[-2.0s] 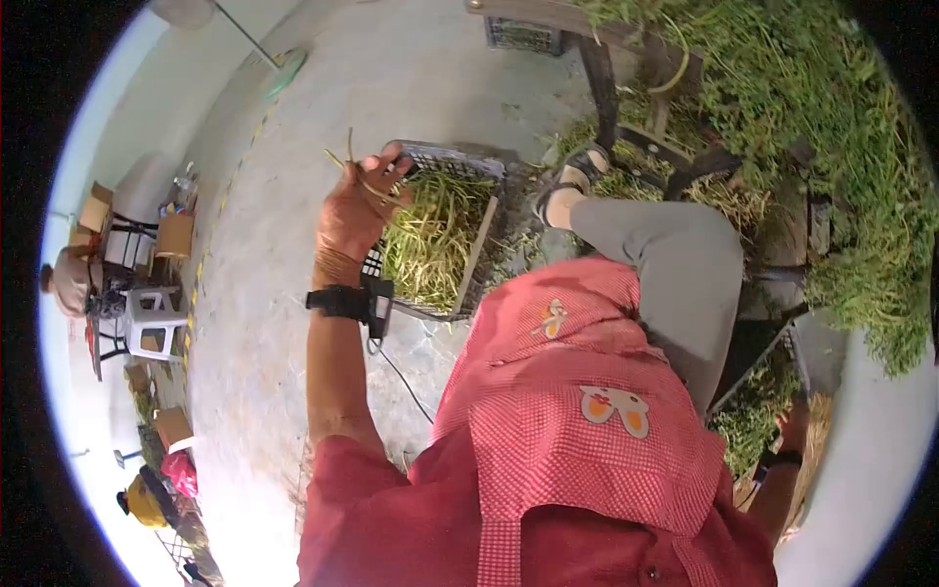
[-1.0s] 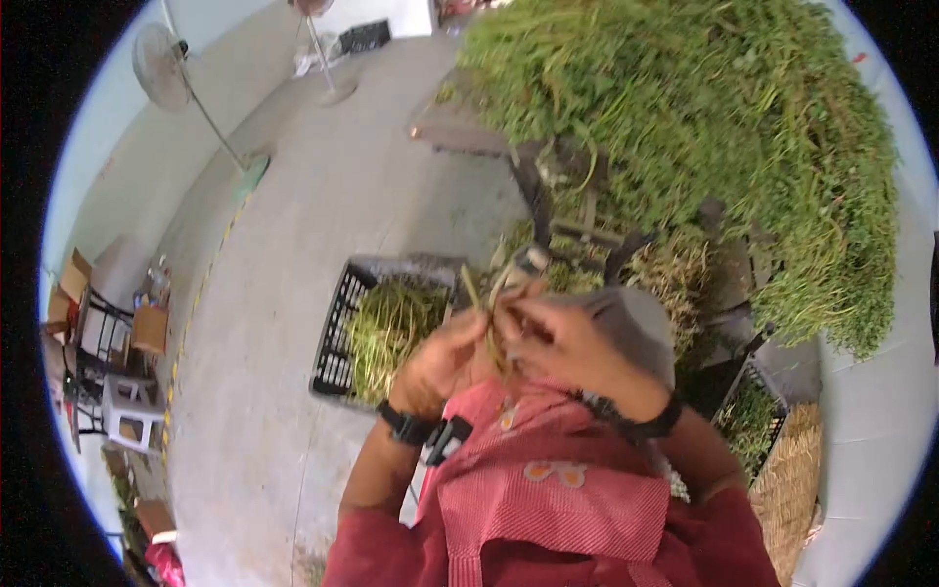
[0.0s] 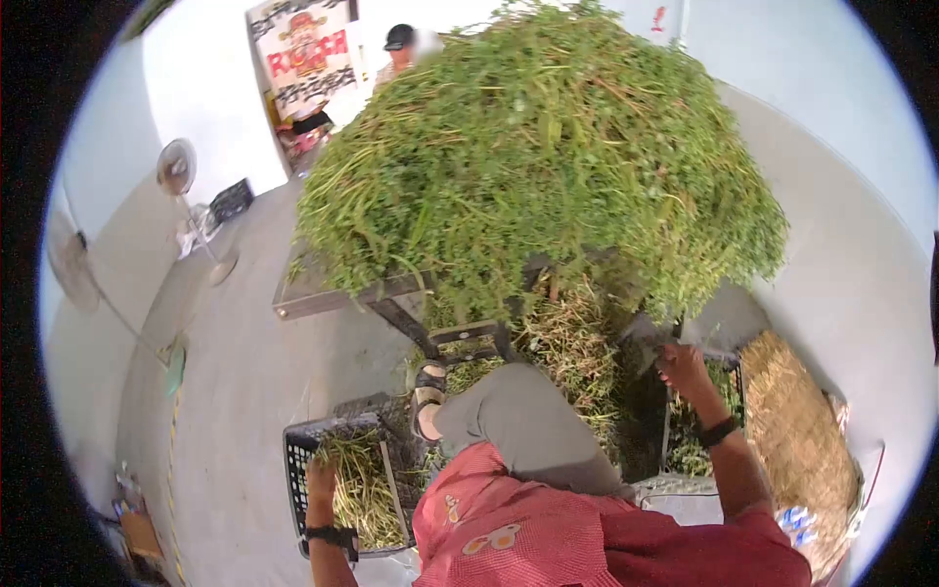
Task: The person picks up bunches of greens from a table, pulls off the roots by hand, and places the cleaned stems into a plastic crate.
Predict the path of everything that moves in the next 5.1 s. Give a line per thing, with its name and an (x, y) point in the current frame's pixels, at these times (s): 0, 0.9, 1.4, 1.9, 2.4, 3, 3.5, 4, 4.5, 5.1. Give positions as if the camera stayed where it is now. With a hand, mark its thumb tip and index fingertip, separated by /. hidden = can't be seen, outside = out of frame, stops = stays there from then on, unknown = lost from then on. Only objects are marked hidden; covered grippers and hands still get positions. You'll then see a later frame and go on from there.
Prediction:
bunch of leafy greens: hidden (577, 90) (522, 88) (548, 73) (548, 73) (513, 137) (522, 183) (352, 192) (423, 307) (468, 362)
left hand: (320, 462)/(324, 453) (399, 432)/(408, 437) (425, 466)/(432, 463) (440, 468)/(446, 471) (438, 470)/(446, 471) (448, 352)/(448, 346) (500, 206)/(489, 193) (310, 206)/(324, 198) (409, 335)/(423, 342) (461, 387)/(477, 385)
right hand: (655, 364)/(657, 353) (606, 114)/(604, 109) (536, 99)/(540, 98) (605, 188)/(602, 193) (608, 123)/(621, 110) (549, 132)/(552, 116) (553, 192)/(559, 140) (582, 202)/(576, 176) (590, 159)/(593, 127) (594, 178)/(593, 149)

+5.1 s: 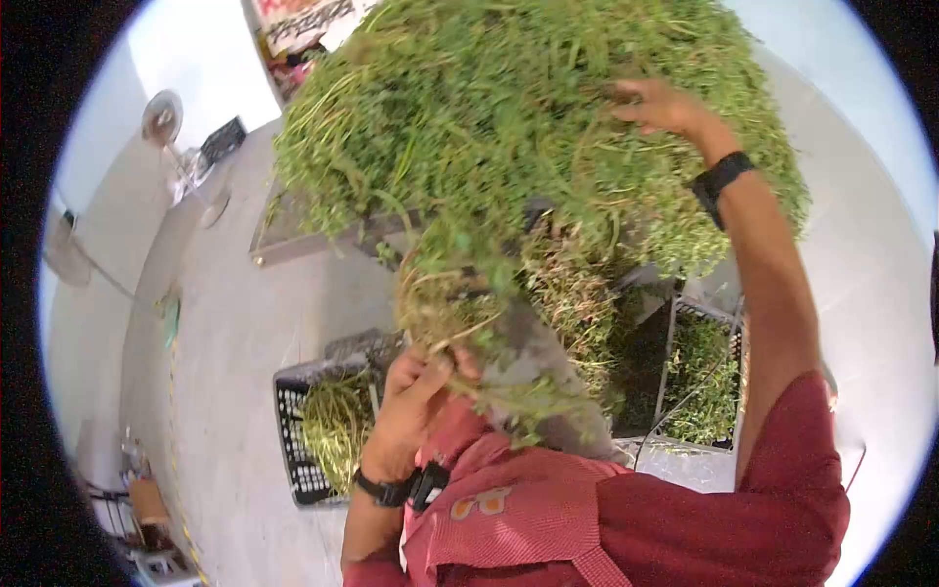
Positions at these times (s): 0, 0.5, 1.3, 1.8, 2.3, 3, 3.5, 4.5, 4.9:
bunch of leafy greens: (452, 330) (461, 342) (498, 375) (524, 377) (547, 388) (529, 401) (513, 409) (536, 400) (524, 396)
left hand: (443, 361)/(463, 355) (434, 372)/(450, 369) (483, 394)/(490, 361) (444, 391)/(442, 362) (488, 392)/(506, 373) (500, 418)/(498, 399) (413, 372)/(407, 374) (506, 404)/(509, 392) (490, 378)/(488, 378)
right hand: (614, 116)/(615, 83) (663, 132)/(661, 149) (529, 404)/(516, 363) (572, 394)/(574, 374) (581, 401)/(579, 377) (547, 411)/(553, 386) (552, 422)/(557, 398) (546, 425)/(547, 404) (550, 401)/(545, 390)

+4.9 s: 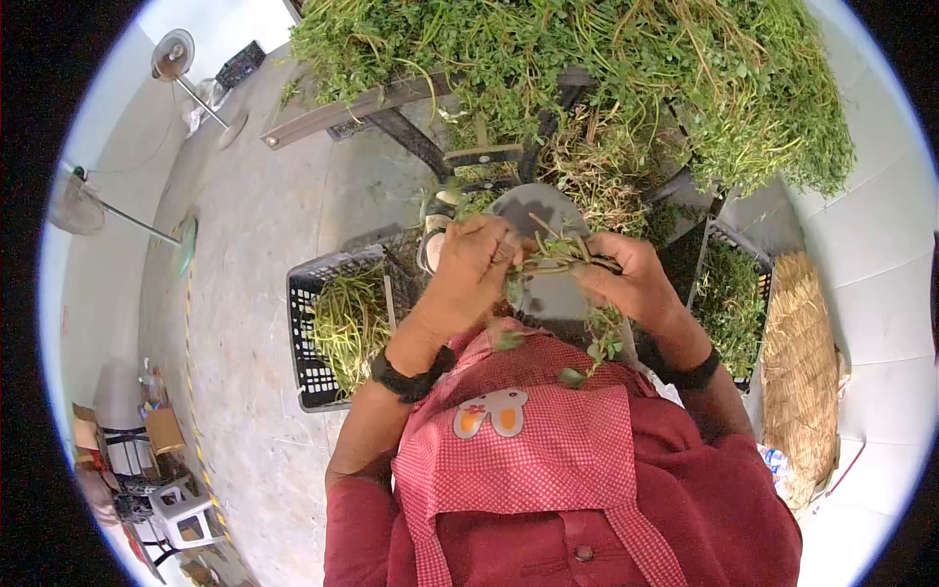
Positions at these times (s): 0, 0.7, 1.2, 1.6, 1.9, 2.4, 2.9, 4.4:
bunch of leafy greens: (549, 261) (553, 266) (623, 197) (575, 209) (552, 217) (546, 244) (560, 270) (552, 277)
left hand: (512, 238)/(508, 241) (529, 275)/(528, 267) (457, 216)/(462, 242) (520, 222)/(526, 237) (529, 240)/(526, 225) (517, 222)/(520, 228) (522, 252)/(526, 240) (546, 209)/(537, 195)
right hand: (578, 272)/(573, 261) (566, 281)/(571, 266) (643, 156)/(629, 138) (599, 177)/(588, 169) (563, 183)/(566, 176) (547, 179)/(549, 174) (557, 179)/(558, 202) (537, 236)/(542, 218)

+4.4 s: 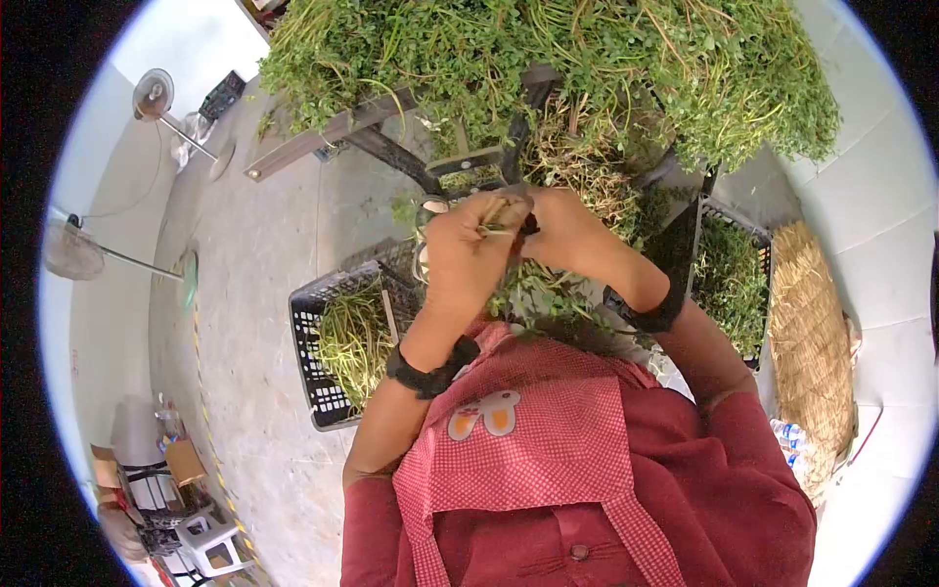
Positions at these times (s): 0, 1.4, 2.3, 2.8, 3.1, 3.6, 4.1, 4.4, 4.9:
bunch of leafy greens: (531, 279) (524, 261) (522, 253) (503, 308) (470, 282) (510, 295) (524, 301) (532, 289) (517, 286)
left hand: (515, 213)/(506, 199) (497, 251)/(500, 248) (500, 252)/(504, 242) (510, 263)/(514, 256) (431, 211)/(442, 211) (468, 218)/(481, 220) (512, 239)/(519, 241) (494, 226)/(505, 231) (486, 218)/(508, 219)
right hand: (513, 239)/(517, 221) (529, 190)/(530, 186) (542, 162)/(533, 162) (514, 284)/(514, 262) (613, 162)/(621, 131) (539, 226)/(522, 204) (535, 246)/(537, 230) (596, 198)/(581, 196) (517, 299)/(530, 262)

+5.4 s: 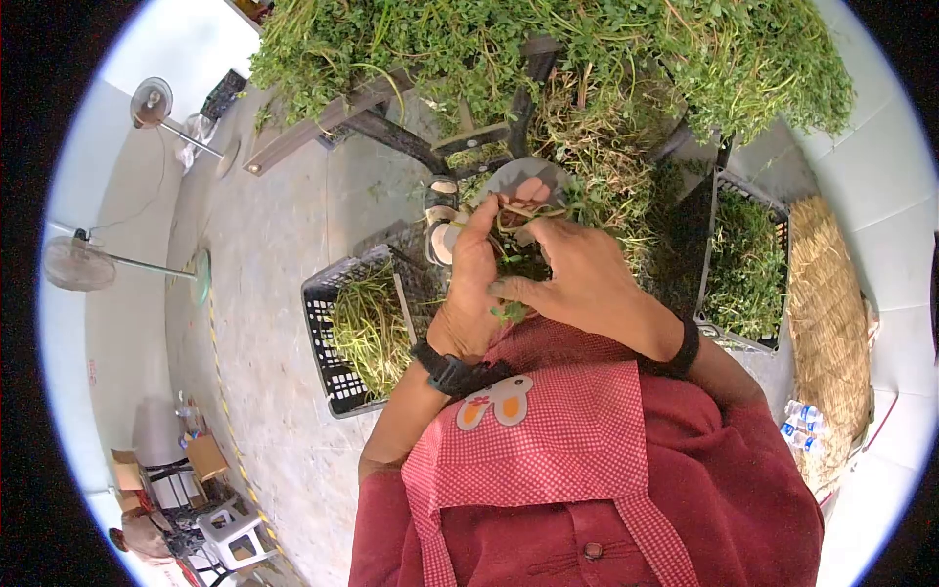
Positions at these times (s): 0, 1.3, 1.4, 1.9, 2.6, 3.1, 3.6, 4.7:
bunch of leafy greens: (519, 261) (564, 250) (570, 256) (566, 277) (564, 256) (573, 269) (560, 262) (560, 275)
left hand: (490, 192)/(522, 182) (560, 245)/(550, 195) (560, 237)/(552, 200) (553, 233)/(560, 225) (562, 242)/(565, 223) (541, 220)/(555, 213) (482, 192)/(546, 189) (565, 248)/(565, 230)
right hand: (505, 284)/(533, 236) (561, 230)/(560, 226) (571, 212)/(564, 212) (669, 137)/(645, 139) (567, 206)/(578, 198) (801, 205)/(809, 204) (593, 241)/(570, 200) (561, 234)/(548, 214)

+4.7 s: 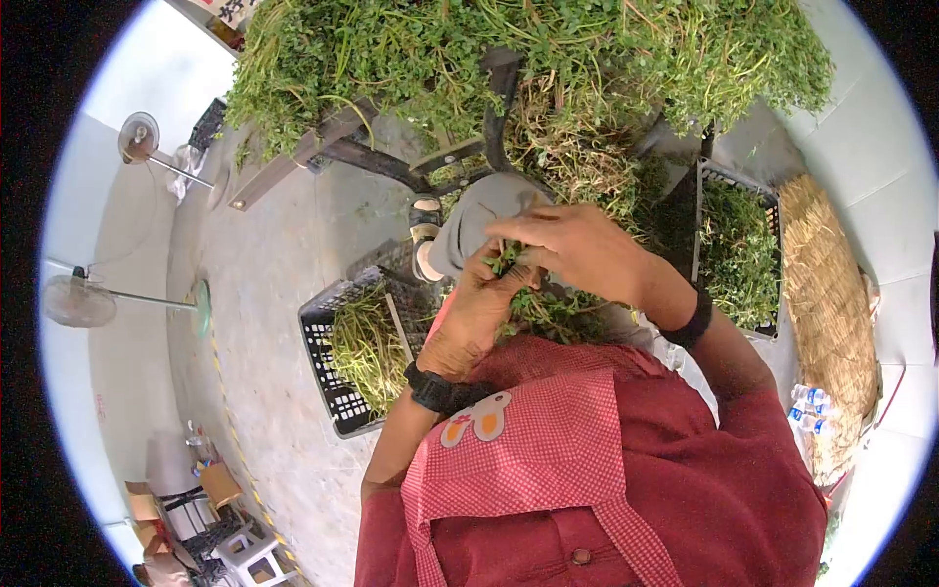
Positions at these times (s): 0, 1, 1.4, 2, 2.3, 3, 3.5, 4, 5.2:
bunch of leafy greens: (531, 291) (486, 310) (476, 284) (513, 285) (507, 288) (513, 289) (503, 285) (506, 271) (523, 271)
left hand: (534, 263)/(534, 244) (433, 242)/(441, 263) (407, 206)/(443, 197) (464, 217)/(493, 228) (477, 230)/(508, 218) (478, 226)/(498, 221) (462, 223)/(495, 219) (466, 224)/(496, 229) (479, 223)/(513, 220)
right hand: (527, 251)/(512, 232) (538, 194)/(543, 172) (675, 129)/(687, 109) (518, 252)/(517, 236) (507, 262)/(510, 244) (580, 215)/(567, 225) (512, 284)/(510, 263) (521, 266)/(520, 250) (531, 254)/(526, 236)

